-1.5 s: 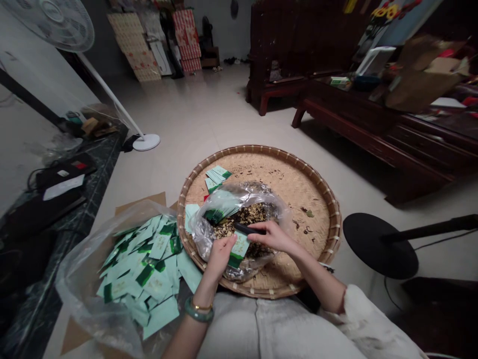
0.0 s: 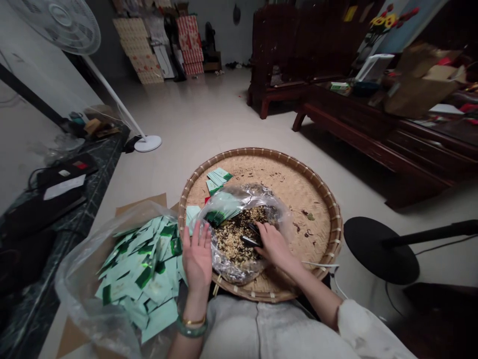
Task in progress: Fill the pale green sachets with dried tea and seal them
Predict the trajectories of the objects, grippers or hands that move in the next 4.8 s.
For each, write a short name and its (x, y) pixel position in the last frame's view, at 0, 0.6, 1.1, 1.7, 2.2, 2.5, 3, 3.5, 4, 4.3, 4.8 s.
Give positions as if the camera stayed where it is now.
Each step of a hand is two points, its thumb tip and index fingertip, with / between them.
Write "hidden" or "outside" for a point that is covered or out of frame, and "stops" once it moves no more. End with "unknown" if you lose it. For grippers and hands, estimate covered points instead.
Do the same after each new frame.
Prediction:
black handheld heat sealer: (254, 242) (257, 232) (263, 223) (274, 230) stops
pale green sachet: (202, 245) (169, 241) stops
pale green sachet: hidden hidden (220, 211) (242, 241) (242, 247) (243, 245) (246, 245) (245, 245) (233, 242) (217, 240) (217, 243)
left hand: (183, 241)/(189, 223) (217, 210)/(216, 210) (214, 211)/(217, 211) (240, 241)/(239, 234) (241, 241)/(238, 238) (242, 243)/(241, 240) (237, 241)/(241, 236) (241, 253)/(246, 234) (232, 248)/(230, 235) (223, 246)/(213, 234) (223, 247)/(212, 234)
right hand: (258, 245)/(256, 224) (264, 235)/(256, 214) (258, 225)/(254, 210) (249, 231)/(244, 220) (251, 234)/(244, 224) (249, 235)/(247, 233) (250, 241)/(243, 247) (247, 240)/(243, 250) (255, 231)/(246, 230) (243, 245)/(237, 224) (239, 244)/(226, 229)

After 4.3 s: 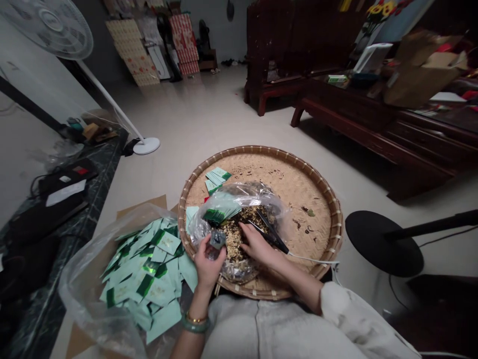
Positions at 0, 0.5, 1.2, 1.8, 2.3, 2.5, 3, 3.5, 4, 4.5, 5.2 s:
pale green sachet: (216, 241) (216, 244) (216, 244) (222, 242) (230, 240) (229, 240) (228, 241) (223, 245) stops
left hand: (222, 247)/(212, 235) (223, 248)/(212, 235) (222, 248)/(213, 235) (226, 245)/(219, 233) (230, 246)/(227, 231) (231, 245)/(227, 230) (231, 245)/(226, 230) stops
right hand: (243, 245)/(236, 224) (239, 244)/(226, 230) (234, 249)/(223, 234) (243, 238)/(236, 231) (243, 233)/(234, 228) (241, 241)/(226, 227) (239, 235)/(228, 222) (241, 225)/(237, 217) (242, 222)/(239, 220) (233, 237)/(226, 231) (231, 238)/(221, 233)

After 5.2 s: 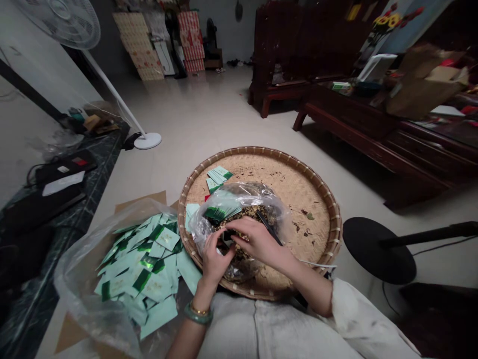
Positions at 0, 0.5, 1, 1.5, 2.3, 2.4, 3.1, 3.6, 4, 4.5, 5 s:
pale green sachet: (225, 242) (226, 242) (225, 243) (226, 242) (232, 243) (235, 244) (240, 236) (243, 240) (244, 240) (240, 244) (229, 256)
left hand: (230, 243)/(225, 229) (229, 244)/(226, 230) (230, 243)/(226, 231) (232, 243)/(227, 229) (235, 248)/(231, 232) (237, 248)/(234, 237) (242, 254)/(237, 248) (247, 250)/(245, 242) (243, 241)/(242, 236) (234, 237)/(236, 235) (216, 255)/(223, 253)
right hand: (234, 236)/(224, 230) (233, 229)/(229, 230) (231, 236)/(221, 233) (232, 245)/(231, 238) (242, 236)/(243, 239) (245, 235)/(249, 245) (252, 229)/(260, 238) (246, 236)/(252, 245) (253, 224)/(258, 244) (253, 248)/(257, 253) (251, 268)/(244, 265)

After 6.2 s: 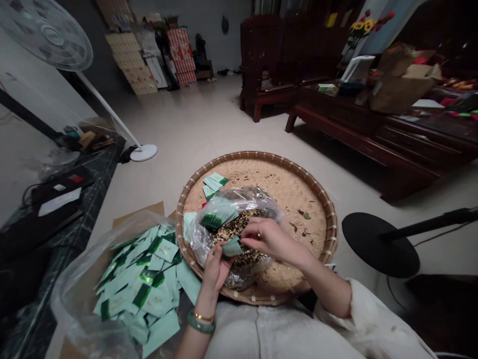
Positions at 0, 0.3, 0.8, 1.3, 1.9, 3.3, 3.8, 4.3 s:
black handheld heat sealer: (274, 250) (274, 250) (274, 250) (274, 250) (274, 250) (259, 231) (260, 236) (257, 236)
pale green sachet: (232, 247) (232, 246) (227, 242) (240, 252) (241, 256) (238, 249) (238, 253) (241, 254)
left hand: (220, 246)/(223, 243) (220, 245)/(222, 243) (219, 241)/(220, 235) (236, 240)/(237, 240) (242, 244)/(242, 245) (244, 244)/(244, 239) (246, 250)/(243, 247) (238, 240)/(244, 245)
right hand: (243, 241)/(243, 244) (245, 238)/(242, 240) (236, 236)/(232, 215) (239, 236)/(235, 226) (240, 243)/(242, 240) (266, 242)/(261, 222) (265, 246)/(258, 231) (263, 243)/(255, 234)

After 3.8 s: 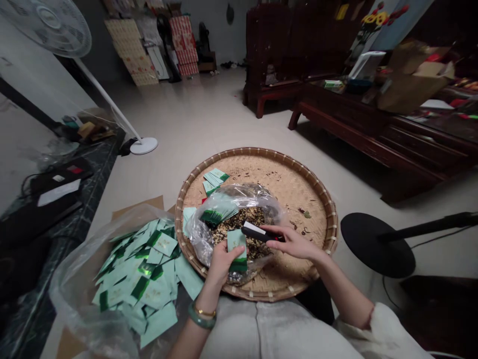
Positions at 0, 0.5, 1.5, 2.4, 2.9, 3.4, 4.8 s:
black handheld heat sealer: (260, 233) (257, 234) (253, 233) (253, 234) (256, 223) (259, 219) (266, 225)
pale green sachet: (237, 250) (240, 251) (242, 255) (239, 255) (238, 250) (240, 252) (168, 247)
left hand: (246, 247)/(242, 244) (238, 237)/(243, 242) (242, 239)/(244, 249) (236, 239)/(238, 250) (234, 238)/(237, 247) (236, 240)/(240, 247) (208, 216)/(212, 217)
right hand: (265, 244)/(258, 228) (262, 241)/(255, 232) (255, 240)/(250, 234) (254, 242)/(249, 235) (256, 230)/(254, 224) (256, 220)/(255, 210) (245, 236)/(242, 238)

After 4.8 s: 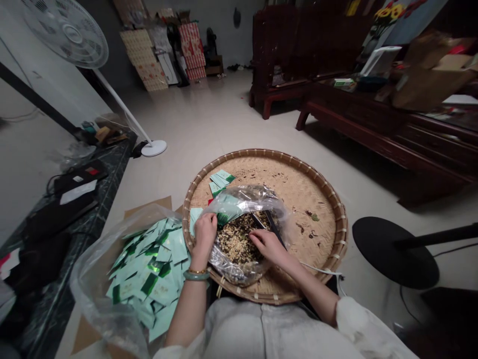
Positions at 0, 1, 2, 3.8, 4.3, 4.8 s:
pale green sachet: (223, 213) (245, 247) (248, 246) (213, 238) stops
left hand: (214, 216)/(218, 217) (245, 247)/(242, 243) (240, 247)/(243, 240) (221, 244)/(213, 236) (220, 245)/(214, 236) (223, 245)/(217, 234)
right hand: (251, 237)/(247, 240) (252, 238)/(245, 224) (252, 247)/(255, 249) (238, 244)/(231, 224) (232, 260)/(225, 240) (242, 243)/(236, 239)

